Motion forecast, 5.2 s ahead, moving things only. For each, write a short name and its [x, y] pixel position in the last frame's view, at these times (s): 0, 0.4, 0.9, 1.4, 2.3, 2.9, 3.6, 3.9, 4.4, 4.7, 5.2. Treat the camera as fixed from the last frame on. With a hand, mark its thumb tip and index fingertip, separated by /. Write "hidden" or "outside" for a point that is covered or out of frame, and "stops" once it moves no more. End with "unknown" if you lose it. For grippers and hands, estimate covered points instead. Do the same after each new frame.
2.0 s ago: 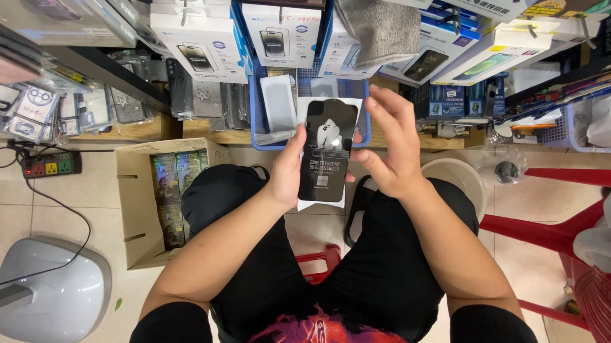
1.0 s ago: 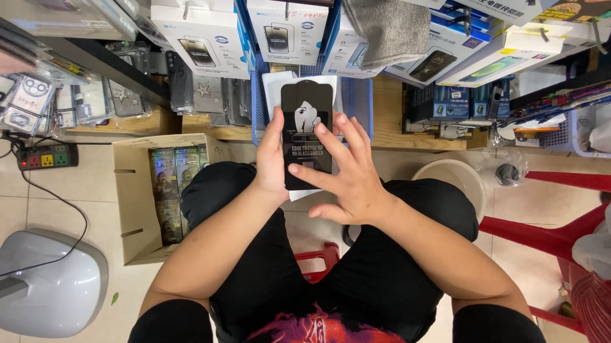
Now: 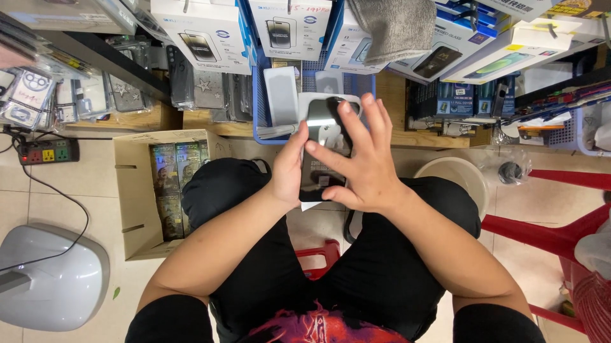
black glass screen protector with gorilla print: [325, 149] [301, 128] [325, 148] [338, 166] [335, 164] [343, 168] [335, 154] [331, 151] [302, 127] [279, 110] [292, 114]
white translucent sleeve: [323, 151] [299, 127] [323, 150] [330, 163] [326, 162] [331, 166] [328, 154] [325, 150] [302, 128] [278, 111] [284, 116]
left hand: [302, 118]/[345, 122] [269, 94]/[325, 93] [302, 114]/[349, 118] [325, 137]/[365, 163] [318, 129]/[360, 135] [332, 151]/[360, 153] [313, 128]/[354, 126] [309, 120]/[347, 118] [280, 97]/[324, 93] [245, 76]/[295, 68] [251, 82]/[293, 69]
right hand: [323, 203]/[305, 148] [299, 238]/[272, 197] [328, 204]/[304, 159] [375, 165]/[356, 108] [342, 195]/[317, 146] [365, 165]/[358, 107] [366, 159]/[371, 94] [360, 165]/[364, 98] [339, 189]/[323, 127] [338, 207]/[310, 150] [323, 223]/[298, 175]

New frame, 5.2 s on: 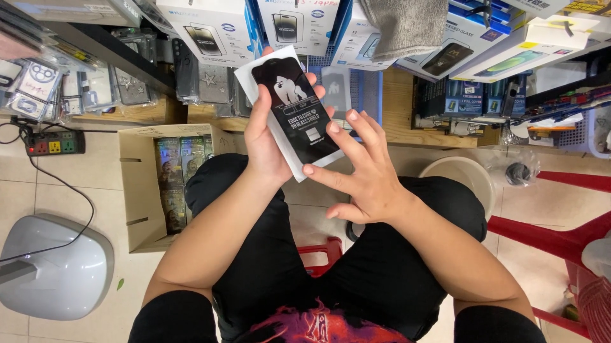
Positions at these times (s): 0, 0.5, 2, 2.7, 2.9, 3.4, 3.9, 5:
black glass screen protector with gorilla print: [298, 111] [282, 108] [335, 117] [351, 138] [365, 139] [404, 131] stops
white translucent sleeve: [289, 112] [279, 114] [321, 136] [336, 126] [328, 130] [323, 128] [326, 130] [330, 128]
left hand: [256, 78]/[300, 65] [237, 86]/[261, 51] [331, 134]/[339, 86] [372, 167]/[342, 82] [341, 128]/[337, 81] [317, 116]/[335, 112] [322, 116]/[340, 115] [326, 112]/[338, 111]
right hand: [327, 223]/[303, 173] [350, 195]/[330, 142] [359, 190]/[330, 143] [358, 141]/[362, 90] [390, 120]/[369, 83] [456, 105]/[393, 77] [465, 95]/[377, 86] [462, 97]/[376, 87]

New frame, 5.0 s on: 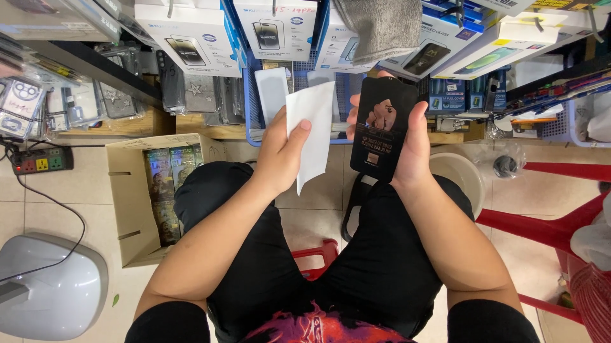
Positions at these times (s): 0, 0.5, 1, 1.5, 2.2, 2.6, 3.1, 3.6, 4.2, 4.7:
black glass screen protector with gorilla print: [383, 129] [395, 117] [389, 110] [336, 153] [330, 167] [328, 165] [300, 144] [323, 132] [324, 170] [324, 169]
white translucent sleeve: [311, 131] [324, 127] [329, 135] [332, 164] [330, 167] [328, 165] [300, 144] [323, 132] [324, 170] [324, 169]
left hand: [306, 116]/[318, 115] [319, 128]/[317, 126] [322, 135]/[328, 136] [345, 144]/[338, 157] [344, 145]/[338, 156] [341, 141]/[334, 154] [269, 90]/[278, 116] [319, 120]/[309, 134] [323, 127]/[319, 144] [324, 125]/[323, 139]
right hand: [435, 95]/[354, 89] [436, 105]/[436, 58] [425, 101]/[433, 76] [373, 114]/[356, 99] [361, 122]/[338, 126] [360, 123]/[342, 114] [295, 184]/[296, 195] [304, 182]/[303, 183] [335, 140]/[331, 155] [349, 122]/[343, 134]

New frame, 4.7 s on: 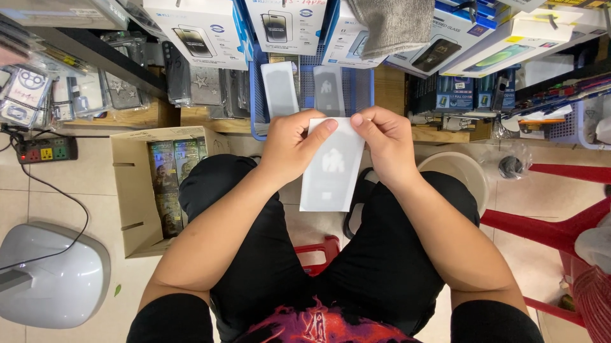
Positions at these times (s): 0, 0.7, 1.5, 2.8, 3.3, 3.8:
black glass screen protector with gorilla print: [331, 164] [302, 122] [330, 84] [282, 93] stops
white translucent sleeve: [331, 164] [302, 122] [330, 84] [282, 93] stops
left hand: [333, 119]/[332, 133] [255, 60]/[271, 68] [308, 100]/[309, 97] [331, 167]/[336, 148] [330, 168]/[329, 157] [337, 199]/[337, 178]
right hand: [357, 116]/[351, 129] [320, 152]/[308, 157] [334, 128]/[330, 142] [295, 102]/[297, 98] [297, 92]/[307, 94] [325, 105]/[348, 91]

